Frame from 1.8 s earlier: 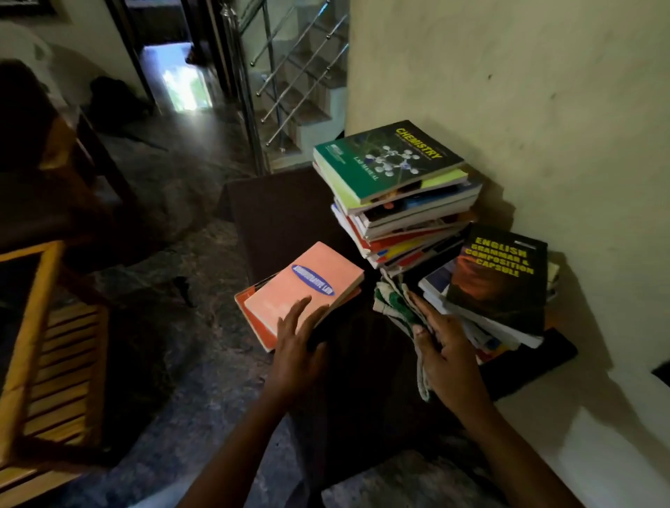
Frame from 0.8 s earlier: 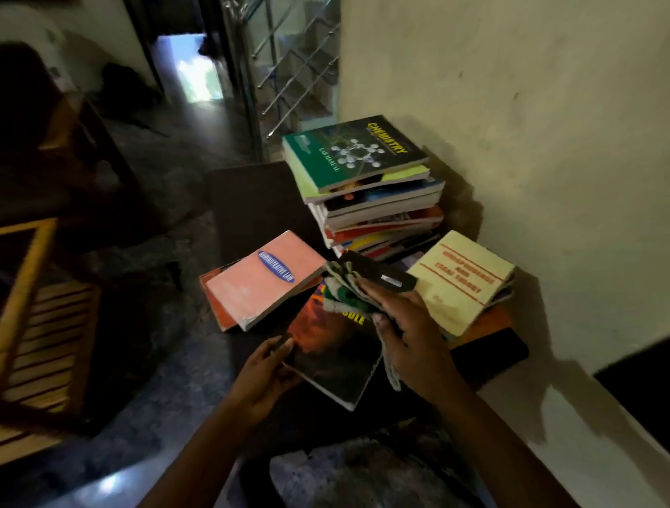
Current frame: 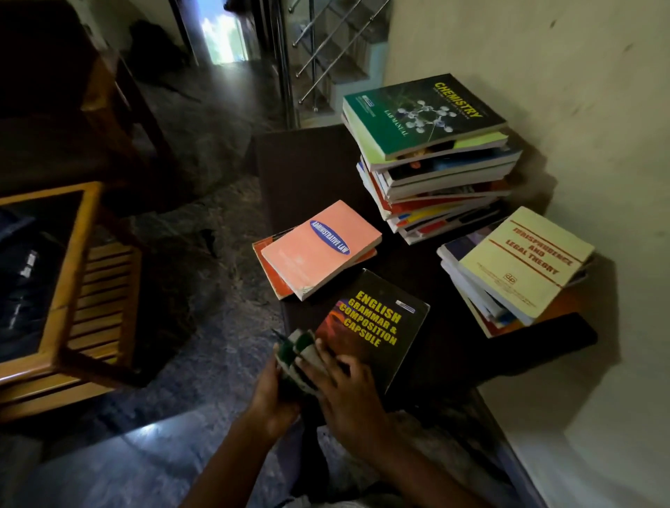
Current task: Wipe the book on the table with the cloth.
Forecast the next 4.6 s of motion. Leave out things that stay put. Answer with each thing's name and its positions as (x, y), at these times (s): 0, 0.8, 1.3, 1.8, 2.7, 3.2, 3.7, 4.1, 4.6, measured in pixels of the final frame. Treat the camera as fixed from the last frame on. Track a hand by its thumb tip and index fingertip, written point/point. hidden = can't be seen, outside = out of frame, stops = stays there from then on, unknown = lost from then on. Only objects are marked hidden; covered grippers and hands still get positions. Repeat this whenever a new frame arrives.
green and white cloth: (297, 356) (450, 340) (393, 283) (390, 332) (399, 258) (386, 245) (545, 291) (557, 296) (390, 284)
black English Grammar book: (364, 335) (368, 328) (363, 342) (371, 338) (338, 276) (316, 248) stops
cream Jurisprudence and Legal Theory book: (526, 261) (526, 261) (526, 261) (526, 261) (526, 261) (526, 261) (528, 257) (471, 281) (385, 352)
left hand: (299, 334)/(317, 346) (358, 391)/(374, 356) (291, 382)/(293, 355) (339, 363)/(337, 334) (294, 260)/(309, 260) (288, 245)/(287, 244) (475, 259)/(471, 276) (419, 305)/(418, 308) (339, 374)/(343, 372)
right hand: (315, 398)/(295, 360) (450, 354)/(454, 324) (375, 325)/(384, 291) (402, 354)/(402, 319) (410, 274)/(408, 237) (396, 260)/(390, 220) (545, 310)/(565, 275) (557, 317)/(564, 279) (404, 296)/(396, 267)

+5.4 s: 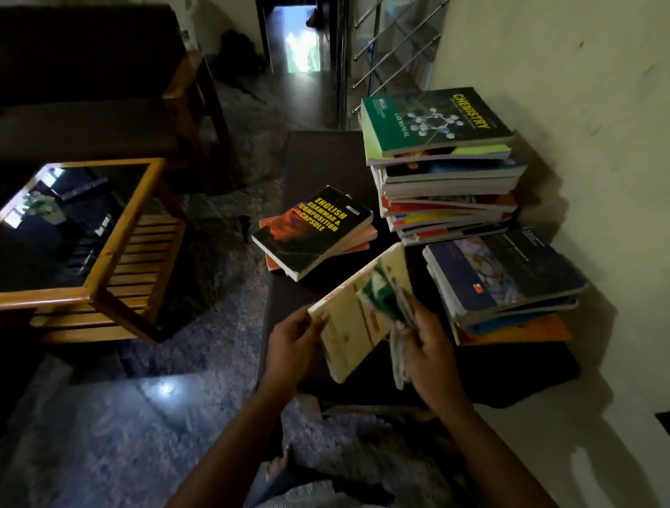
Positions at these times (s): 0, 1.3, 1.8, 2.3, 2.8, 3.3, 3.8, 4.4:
green and white cloth: (386, 300) (315, 380) (402, 344) (373, 247) (359, 236) (416, 281) (474, 327) (400, 269)
cream Jurisprudence and Legal Theory book: (359, 312) (350, 314) (343, 300) (306, 218) (302, 225) stops
dark blue accounting book: (502, 268) (502, 268) (502, 268) (502, 268) (502, 268) (502, 268) (486, 271) (358, 315)
left hand: (322, 314)/(329, 304) (307, 353)/(295, 321) (325, 338)/(336, 308) (260, 225)/(272, 225) (256, 249)/(266, 244) (408, 244)/(412, 258) (448, 263)/(438, 272) (325, 332)/(330, 336)
right hand: (397, 323)/(395, 291) (348, 390)/(323, 357) (417, 365)/(415, 333) (382, 263)/(383, 234) (362, 254)/(361, 228) (417, 301)/(436, 274) (469, 344)/(491, 319) (410, 282)/(410, 251)

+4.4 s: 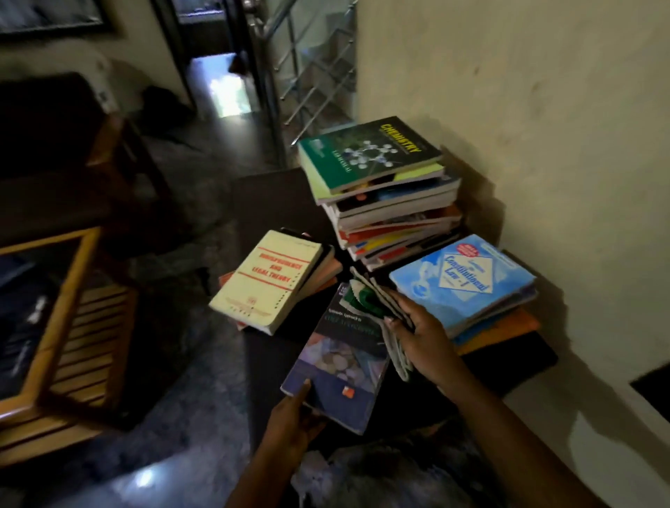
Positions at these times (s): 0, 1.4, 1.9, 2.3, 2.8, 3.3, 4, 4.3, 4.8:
green and white cloth: (373, 304) (410, 320) (345, 304) (309, 380) (397, 346) (361, 282) (345, 280) (414, 306) (475, 323)
dark blue accounting book: (341, 356) (337, 355) (337, 379) (337, 379) (336, 373) (293, 299) (276, 292) stops
left hand: (311, 382)/(318, 385) (344, 400)/(354, 365) (305, 441)/(269, 396) (303, 452)/(266, 408) (339, 432)/(345, 389) (237, 312)/(243, 296) (254, 357)/(261, 352) (356, 313)/(365, 317) (415, 303)/(409, 309)
right hand: (385, 315)/(378, 284) (416, 339)/(420, 306) (364, 316)/(352, 290) (346, 413)/(308, 391) (412, 366)/(409, 335) (378, 300)/(377, 272) (359, 296)/(355, 266) (432, 322)/(431, 291) (484, 344)/(486, 310)

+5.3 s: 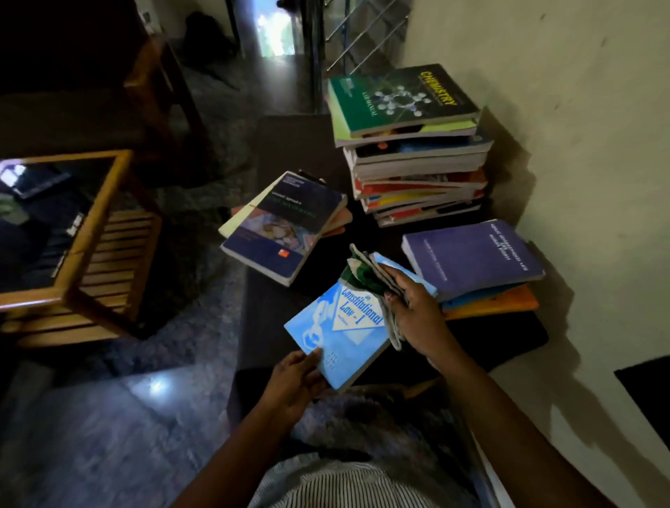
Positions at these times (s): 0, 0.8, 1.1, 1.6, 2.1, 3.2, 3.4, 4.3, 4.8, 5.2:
green and white cloth: (370, 281) (289, 356) (361, 298) (432, 321) (367, 264) (404, 284) (373, 237) (318, 246) (420, 280) (478, 303)
light blue Constitutional Law book: (354, 319) (349, 324) (346, 326) (350, 313) (342, 325) (347, 276) (308, 248) (274, 214) stops
left hand: (323, 351)/(324, 353) (268, 354)/(312, 359) (324, 335)/(330, 327) (340, 361)/(361, 334) (313, 376)/(319, 342) (312, 294)/(315, 275) (255, 247)/(265, 235) (188, 231)/(229, 228) (368, 271)/(374, 273) (431, 270)/(414, 274)
right hand: (386, 292)/(374, 264) (318, 381)/(286, 353) (369, 314)/(371, 286) (430, 337)/(436, 311) (379, 288)/(373, 256) (410, 302)/(415, 276) (386, 260)/(389, 228) (338, 263)/(328, 231) (432, 301)/(437, 274) (481, 326)/(491, 295)

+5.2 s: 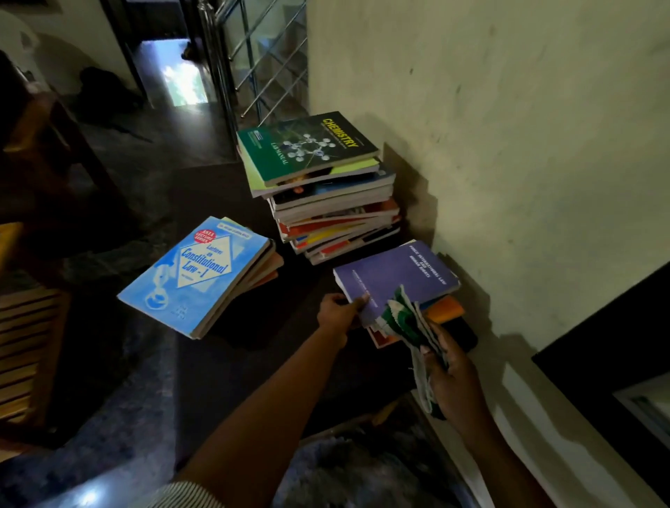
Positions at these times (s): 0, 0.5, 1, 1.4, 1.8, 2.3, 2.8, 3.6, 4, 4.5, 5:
green and white cloth: (409, 326) (324, 305) (266, 322) (246, 387) (354, 309) (308, 308) (266, 388) (338, 325) (267, 286) (262, 309) (262, 318)
purple International Law book: (396, 279) (289, 346) (272, 369) (276, 367) (297, 305) (289, 357) (289, 357) (285, 307) (204, 277) (207, 286) (198, 275)
left hand: (366, 298)/(353, 305) (263, 375)/(259, 360) (205, 400)/(240, 394) (206, 397)/(244, 392) (278, 361)/(273, 337) (267, 413)/(266, 383) (254, 422)/(244, 386) (243, 329)/(245, 314) (130, 291)/(146, 288) (164, 324)/(156, 322) (150, 307)/(145, 313)
right hand: (417, 347)/(419, 315) (342, 317)/(331, 289) (279, 359)/(257, 338) (284, 389)/(260, 358) (360, 337)/(365, 305) (325, 319)/(317, 288) (287, 440)/(261, 412) (360, 344)/(344, 310) (294, 306)/(277, 274) (288, 324)/(269, 298) (289, 332)/(265, 305)

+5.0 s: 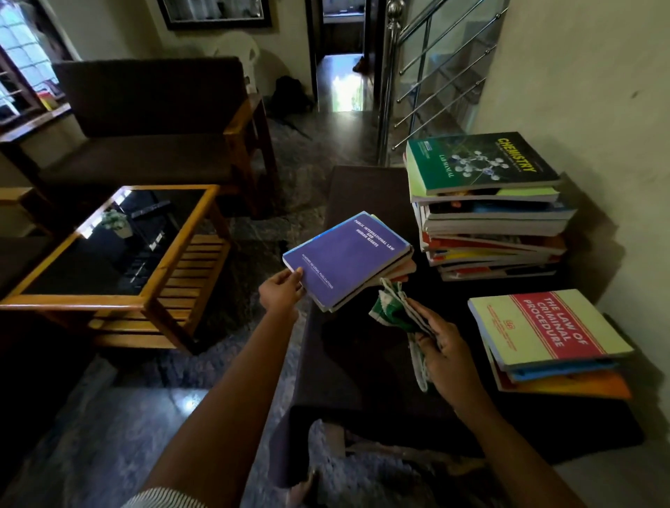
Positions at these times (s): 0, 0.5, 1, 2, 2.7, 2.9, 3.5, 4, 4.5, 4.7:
green and white cloth: (399, 313) (473, 354) (568, 400) (363, 350) (512, 347) (499, 376) (395, 318) (446, 404) (471, 372) (460, 333)
yellow and red Criminal Procedure book: (549, 327) (549, 327) (546, 327) (404, 372) (435, 322) (412, 360) (408, 362) (408, 358) (414, 334) (396, 305)
left hand: (303, 273)/(297, 276) (415, 340)/(416, 337) (502, 342)/(478, 338) (327, 374)/(361, 389) (418, 365)/(424, 345) (391, 405)/(400, 390) (337, 416)/(338, 393) (394, 436)/(394, 386) (394, 360)/(404, 335) (355, 302)/(363, 293)
right hand: (418, 336)/(408, 302) (486, 378)/(485, 345) (577, 432)/(588, 401) (365, 403)/(355, 358) (506, 363)/(528, 333) (495, 396)/(512, 364) (412, 353)/(394, 316) (464, 431)/(458, 390) (478, 393)/(487, 364) (464, 352)/(473, 323)

